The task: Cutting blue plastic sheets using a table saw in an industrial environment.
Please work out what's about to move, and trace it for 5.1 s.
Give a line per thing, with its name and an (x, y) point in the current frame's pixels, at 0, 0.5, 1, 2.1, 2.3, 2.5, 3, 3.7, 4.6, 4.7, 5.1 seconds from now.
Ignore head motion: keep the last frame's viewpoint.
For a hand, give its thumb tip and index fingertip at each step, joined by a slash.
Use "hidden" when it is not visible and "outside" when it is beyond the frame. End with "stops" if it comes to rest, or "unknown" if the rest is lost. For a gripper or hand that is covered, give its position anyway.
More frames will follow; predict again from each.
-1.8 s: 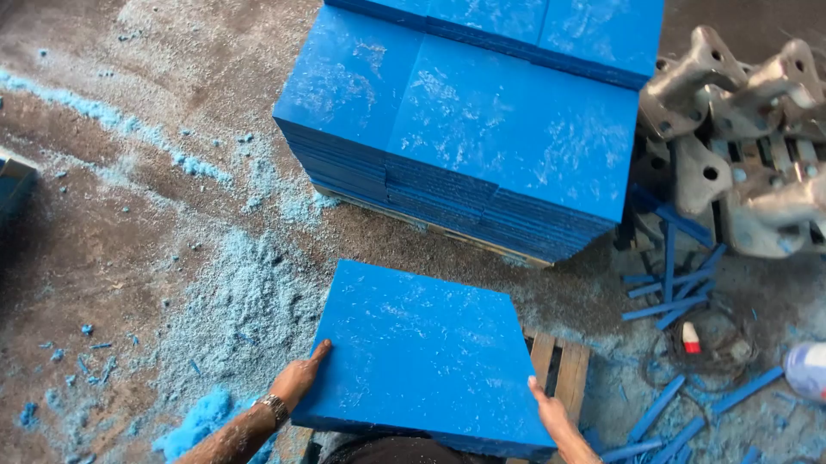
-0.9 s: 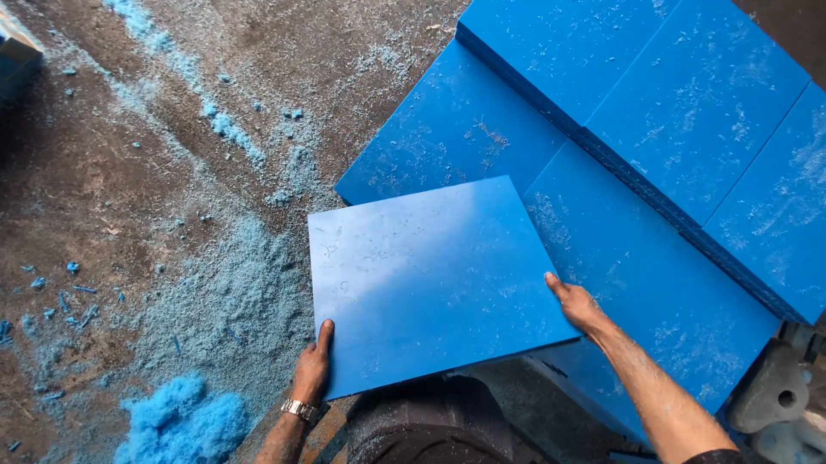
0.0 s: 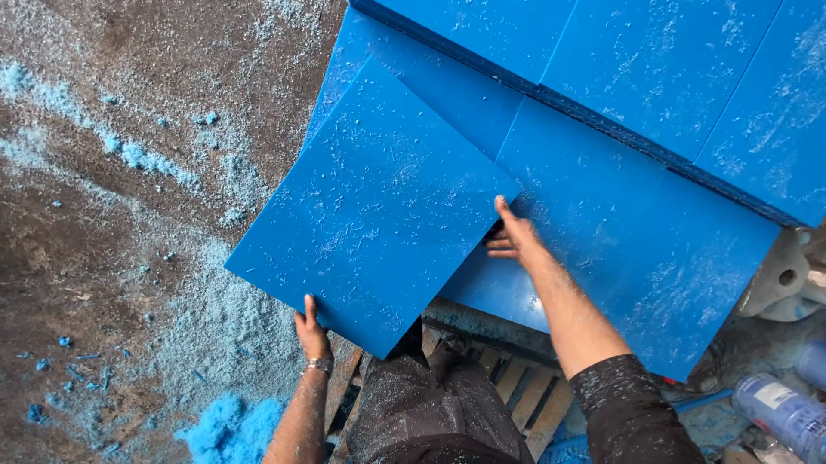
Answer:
stack of short blue plastic sheets: (374, 209) (383, 178) (362, 159) (361, 149) (364, 207) (364, 207) (364, 207) hidden hidden hidden hidden
left hand: (310, 295)/(312, 305) (321, 268)/(314, 282) (355, 268)/(344, 280) (307, 220)/(284, 213) (346, 315)/(333, 313) (358, 434)/(358, 453) outside outside outside outside outside
right hand: (499, 197)/(505, 221) (488, 184)/(490, 197) (475, 135)/(476, 152) (452, 260)/(455, 265) (481, 341)/(481, 341) (518, 415)/(515, 420) outside outside outside outside unknown

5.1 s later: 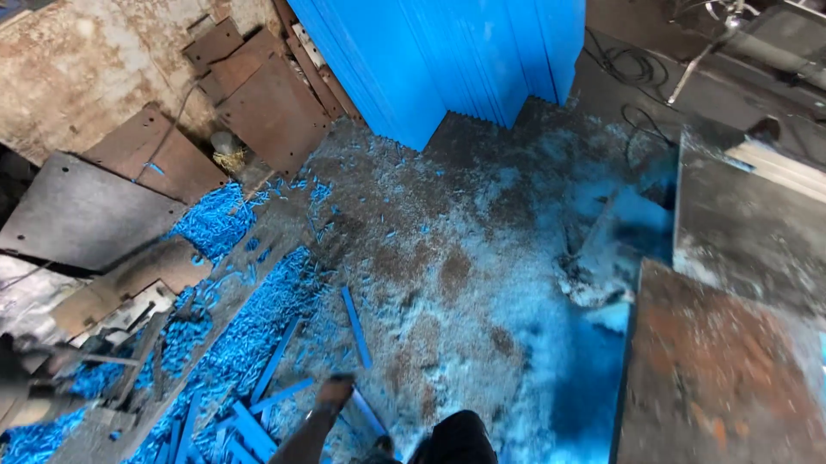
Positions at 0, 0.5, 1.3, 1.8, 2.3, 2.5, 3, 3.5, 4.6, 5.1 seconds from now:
long blue plastic sheet: (387, 58) (387, 58) (387, 58) (387, 58) (382, 44) (381, 34) (376, 34) (383, 23) (468, 33) (456, 30)
left hand: (354, 374)/(355, 383) (388, 289)/(387, 301) (398, 121)/(401, 130) (366, 72)/(367, 86) (330, 9)/(324, 29) outside/(326, 21) (335, 6)/(325, 22) outside/(341, 5) outside outside

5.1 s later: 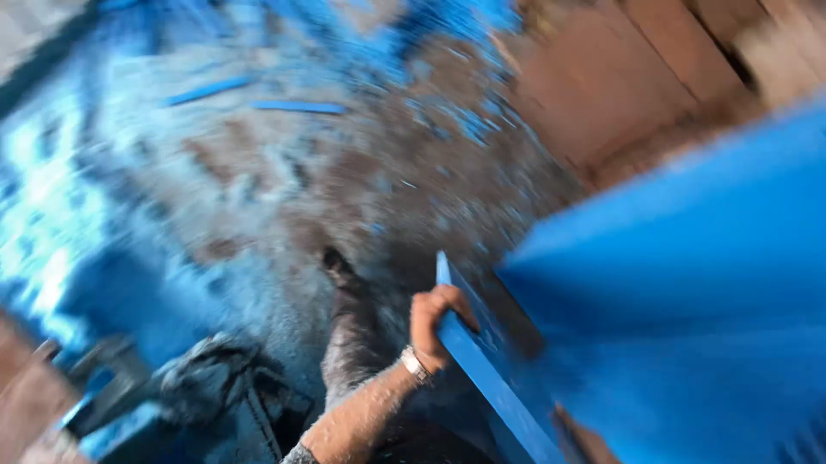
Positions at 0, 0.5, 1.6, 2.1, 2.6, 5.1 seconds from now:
long blue plastic sheet: (503, 380) outside outside outside outside outside
left hand: (445, 299)/(464, 324) outside outside outside outside outside

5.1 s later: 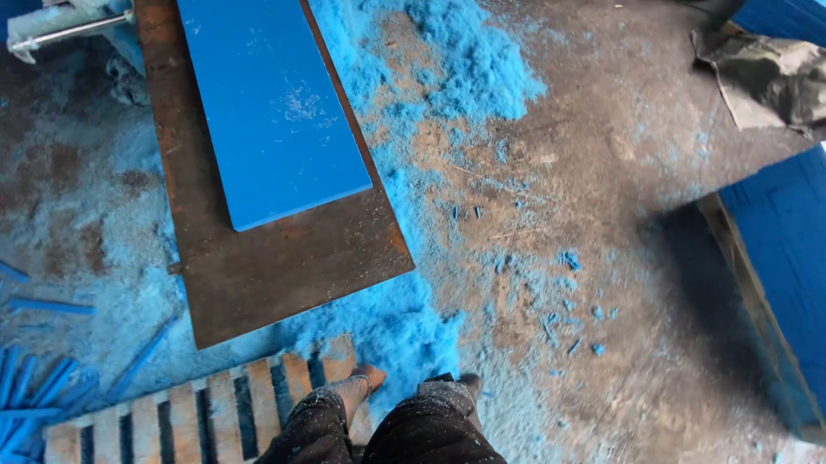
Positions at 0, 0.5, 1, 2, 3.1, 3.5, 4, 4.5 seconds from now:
long blue plastic sheet: (268, 84) (268, 84) (268, 84) (268, 84) (126, 89) (125, 75) (105, 48) (145, 61)
rusty metal sliding saw table: (277, 135) (277, 135) (277, 135) (277, 135) (88, 66) (65, 27) outside (34, 15)
left hand: (376, 378)/(373, 385) (467, 230)/(460, 236) (334, 197)/(341, 208) outside/(211, 6) (127, 0)/(138, 10) (150, 16)/(188, 28) (112, 53)/(126, 65) (122, 118)/(141, 140)

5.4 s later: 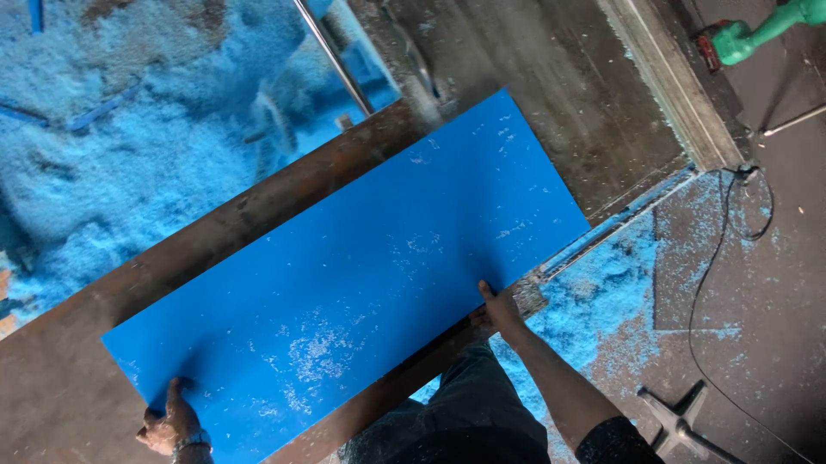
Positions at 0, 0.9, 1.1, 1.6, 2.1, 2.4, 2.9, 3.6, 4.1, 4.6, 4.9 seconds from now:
long blue plastic sheet: (355, 290) (448, 204) (451, 186) (406, 201) (487, 157) (490, 152) (498, 143) (499, 154) (501, 149) (499, 141) (527, 113)
left hand: (172, 376)/(155, 408) (413, 329)/(380, 318) (378, 319)/(356, 321) (349, 287)/(337, 303) (321, 277)/(288, 299) (314, 260)/(281, 286) (319, 253)/(283, 272) (321, 242)/(281, 251) (322, 235)/(284, 244) (331, 244)/(287, 259) (422, 244)/(375, 227)
right hand: (481, 284)/(500, 290) (584, 61)/(576, 71) (620, 102)/(615, 120) (616, 226)/(613, 238) (610, 166)/(598, 187) (608, 165)/(605, 194) (623, 154)/(618, 176) (633, 155)/(617, 170) (635, 158)/(620, 171) (629, 145)/(614, 161) (604, 148)/(625, 119)

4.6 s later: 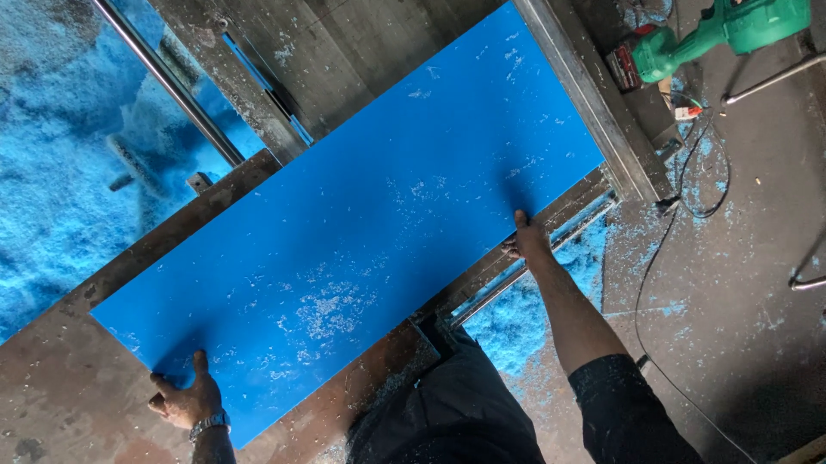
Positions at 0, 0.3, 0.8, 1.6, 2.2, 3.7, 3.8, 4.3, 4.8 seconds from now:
long blue plastic sheet: (368, 229) (374, 218) (378, 227) (336, 229) (361, 222) (355, 207) (355, 205) (355, 199) (361, 197)
rusty metal sliding saw table: (194, 342) (194, 342) (194, 342) (194, 347) (131, 407) (129, 397) (129, 393) (125, 385) (139, 369)
left hand: (199, 354)/(150, 377) (282, 357)/(230, 344) (329, 373)/(283, 331) (311, 366)/(254, 325) (327, 366)/(274, 323) (327, 350)/(272, 306) (327, 349)/(272, 305) stops
right hand: (519, 212)/(510, 225) (478, 231)/(496, 199) (497, 254)/(489, 208) (472, 257)/(474, 204) (491, 250)/(484, 201) (487, 233)/(481, 182) (487, 232)/(481, 182) (488, 229)/(480, 177) (485, 227)/(478, 174)

